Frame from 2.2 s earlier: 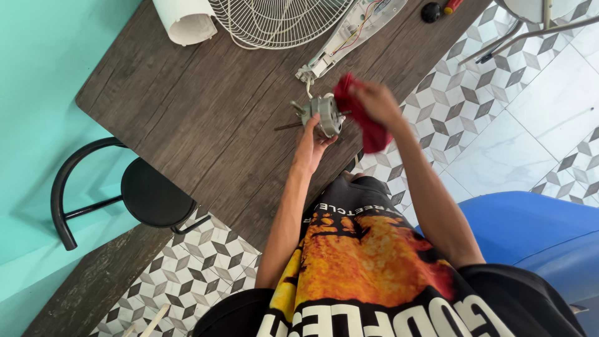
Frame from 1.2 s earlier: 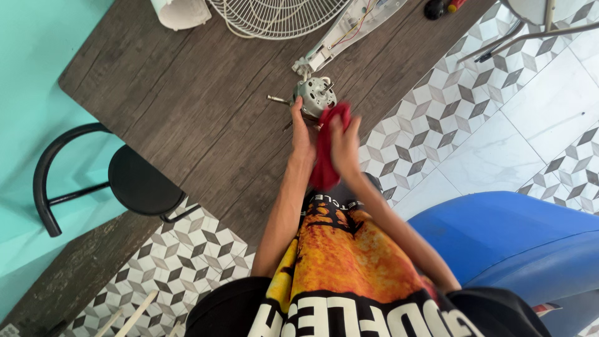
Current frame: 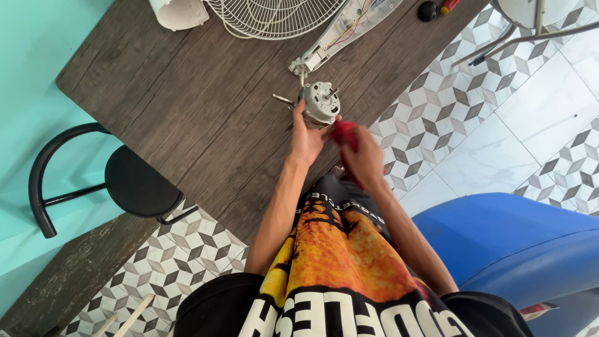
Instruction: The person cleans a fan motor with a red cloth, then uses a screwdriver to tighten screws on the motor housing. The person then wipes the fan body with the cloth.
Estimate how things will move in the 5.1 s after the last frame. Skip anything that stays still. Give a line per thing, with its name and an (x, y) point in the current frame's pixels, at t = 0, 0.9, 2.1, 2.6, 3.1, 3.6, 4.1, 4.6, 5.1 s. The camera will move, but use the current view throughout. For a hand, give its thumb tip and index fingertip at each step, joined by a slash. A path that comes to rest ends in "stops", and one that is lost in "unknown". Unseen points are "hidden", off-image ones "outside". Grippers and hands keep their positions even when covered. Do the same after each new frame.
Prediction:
grey metal fan motor: (320, 102) (336, 116) (341, 104) (342, 104) (343, 108) (332, 115) (319, 124) (318, 120) (311, 115)
red cloth: (347, 142) (361, 102) (362, 101) (364, 101) (356, 93) (402, 73) (399, 78) stops
left hand: (300, 104)/(328, 104) (326, 108)/(330, 109) (359, 123)/(320, 80) (359, 123)/(320, 83) (358, 130)/(318, 88) (347, 132)/(310, 99) (315, 118)/(315, 120) (299, 112)/(313, 116) (292, 110)/(306, 113)
right hand: (344, 140)/(352, 129) (356, 85)/(348, 81) (358, 101)/(361, 90) (357, 98)/(358, 88) (353, 89)/(356, 79) (396, 78)/(415, 51) (354, 124)/(370, 104) (353, 122)/(368, 104) (367, 112)/(373, 97)

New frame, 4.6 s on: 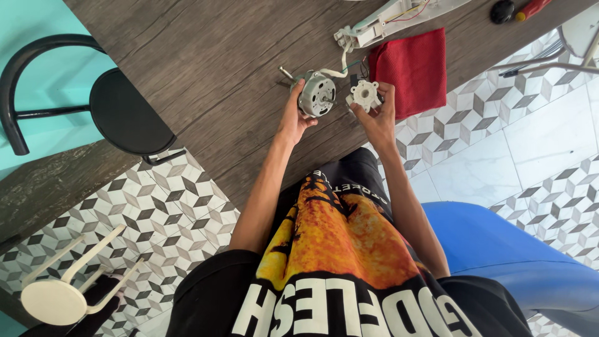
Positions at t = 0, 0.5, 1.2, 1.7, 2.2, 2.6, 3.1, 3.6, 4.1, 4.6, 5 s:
white plastic gearbox: (365, 95) (373, 90) (384, 84) (380, 82) (363, 94) (348, 97) (335, 96) (354, 84) (337, 92) (327, 92) (325, 89)
left hand: (299, 82)/(312, 89) (292, 78)/(305, 84) (316, 101)/(301, 82) (321, 106)/(304, 83) (300, 89)/(297, 87) (290, 86)/(317, 97) (292, 87)/(327, 98) (298, 86)/(325, 100) (301, 84)/(326, 95) (300, 81)/(329, 92) (303, 90)/(316, 95)
right hand: (354, 105)/(373, 88) (370, 97)/(380, 82) (396, 85)/(380, 76) (387, 83)/(386, 69) (359, 107)/(369, 79) (341, 115)/(347, 79) (335, 110)/(344, 78) (356, 100)/(364, 73) (340, 107)/(348, 77) (324, 112)/(333, 83) (325, 107)/(330, 81)

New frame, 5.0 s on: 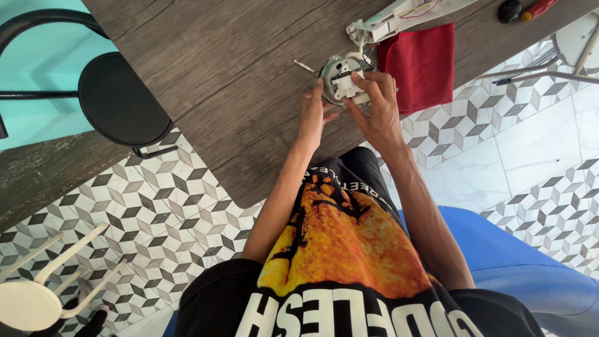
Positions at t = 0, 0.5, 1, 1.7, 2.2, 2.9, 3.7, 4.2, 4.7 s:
white plastic gearbox: (350, 84) (344, 97) (347, 97) (366, 107) (360, 103) (352, 100) (385, 84) (366, 88) (353, 96)
left hand: (320, 83)/(330, 90) (341, 121)/(343, 60) (345, 118)/(339, 66) (348, 117)/(339, 65) (347, 113)/(336, 67) (347, 113)/(326, 66) (358, 110)/(332, 63) (357, 110)/(335, 65) (351, 116)/(335, 71)
right hand: (345, 102)/(354, 75) (345, 113)/(347, 92) (345, 115)/(348, 92) (364, 117)/(377, 104) (358, 115)/(370, 100) (353, 114)/(358, 96) (387, 95)/(402, 81) (361, 102)/(387, 86) (350, 111)/(369, 89)

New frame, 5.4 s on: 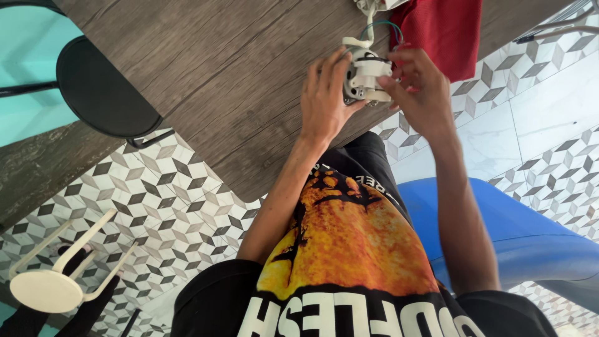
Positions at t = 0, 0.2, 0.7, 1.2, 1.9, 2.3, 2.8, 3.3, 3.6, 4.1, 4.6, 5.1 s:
grey metal fan motor: (359, 74) (357, 64) (355, 50) (333, 36) (336, 33) (349, 50) (359, 58) (360, 60) (363, 61) (365, 60) (350, 59) (350, 62)
white plastic gearbox: (372, 76) (367, 64) (366, 39) (345, 19) (331, 21) (335, 50) (344, 66) (347, 67) (351, 67) (354, 64) (337, 60) (337, 66)
left hand: (366, 103)/(349, 57) (362, 95)/(343, 46) (364, 79)/(342, 25) (354, 64)/(334, 1) (338, 74)/(319, 3) (336, 91)/(328, 25) (345, 114)/(341, 34) (349, 95)/(338, 34) (364, 89)/(350, 40) (363, 85)/(354, 38) (344, 78)/(335, 41) (349, 81)/(335, 45)
right hand: (381, 80)/(393, 58) (382, 66)/(387, 44) (386, 38)/(390, 18) (366, 12)/(387, 18) (358, 52)/(373, 38) (359, 80)/(374, 78) (366, 91)/(378, 76) (366, 95)/(382, 86) (363, 99)/(375, 86) (364, 98)/(385, 73) (353, 97)/(374, 64) (374, 90)/(381, 68)

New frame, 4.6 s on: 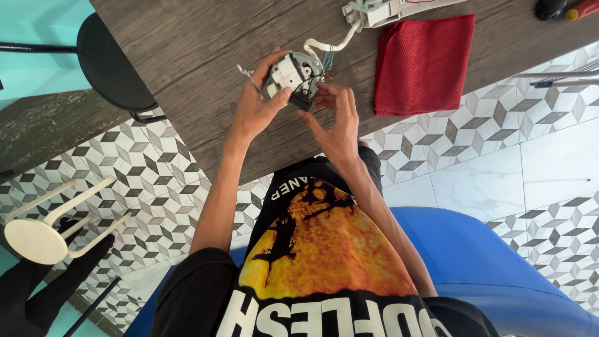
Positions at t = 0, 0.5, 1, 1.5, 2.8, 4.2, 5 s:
grey metal fan motor: (299, 75) (299, 78) (311, 92) (329, 87) (323, 88) (305, 74) (301, 72)
white plastic gearbox: (286, 75) (287, 80) (306, 98) (335, 99) (335, 107) (308, 91) (303, 92)
left hand: (291, 93)/(288, 56) (297, 96)/(288, 60) (318, 117)/(304, 76) (325, 121)/(322, 74) (323, 127)/(305, 81) (299, 69)/(295, 45) (295, 67)/(294, 45)
right hand: (300, 113)/(321, 83) (323, 109)/(329, 88) (314, 117)/(327, 92) (332, 109)/(348, 84) (334, 118)/(343, 93) (292, 103)/(312, 75) (283, 100)/(328, 68)

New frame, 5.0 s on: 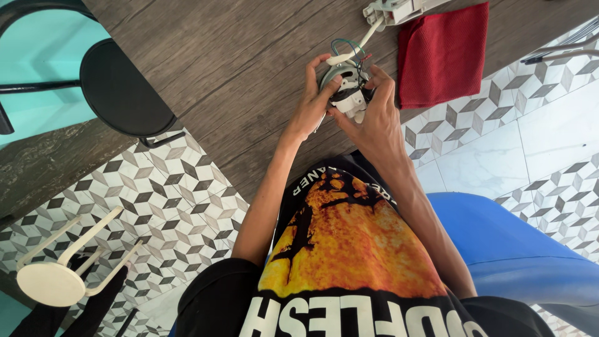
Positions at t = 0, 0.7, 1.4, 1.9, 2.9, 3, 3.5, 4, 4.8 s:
grey metal fan motor: (341, 81) (341, 82) (475, 33) (447, 46) (383, 83) (377, 86) (356, 94) (342, 93) (331, 100)
white plastic gearbox: (350, 101) (360, 102) (482, 19) (448, 44) (392, 112) (387, 116) (368, 127) (364, 116) (354, 115)
small metal screw: hidden hidden hidden hidden hidden hidden (378, 108) (366, 98) (353, 102)
left hand: (337, 77)/(330, 56) (336, 79)/(329, 66) outside (440, 24)/(428, 11) (387, 91)/(376, 65) (382, 95)/(374, 65) (367, 110)/(356, 75) (352, 104)/(330, 74) (341, 109)/(320, 79)
right hand: (329, 112)/(374, 75) (342, 116)/(384, 68) outside outside (484, 61)/(487, 61) (458, 78)/(461, 76) (381, 112)/(386, 107) (369, 105)/(378, 94) (353, 110)/(359, 105)

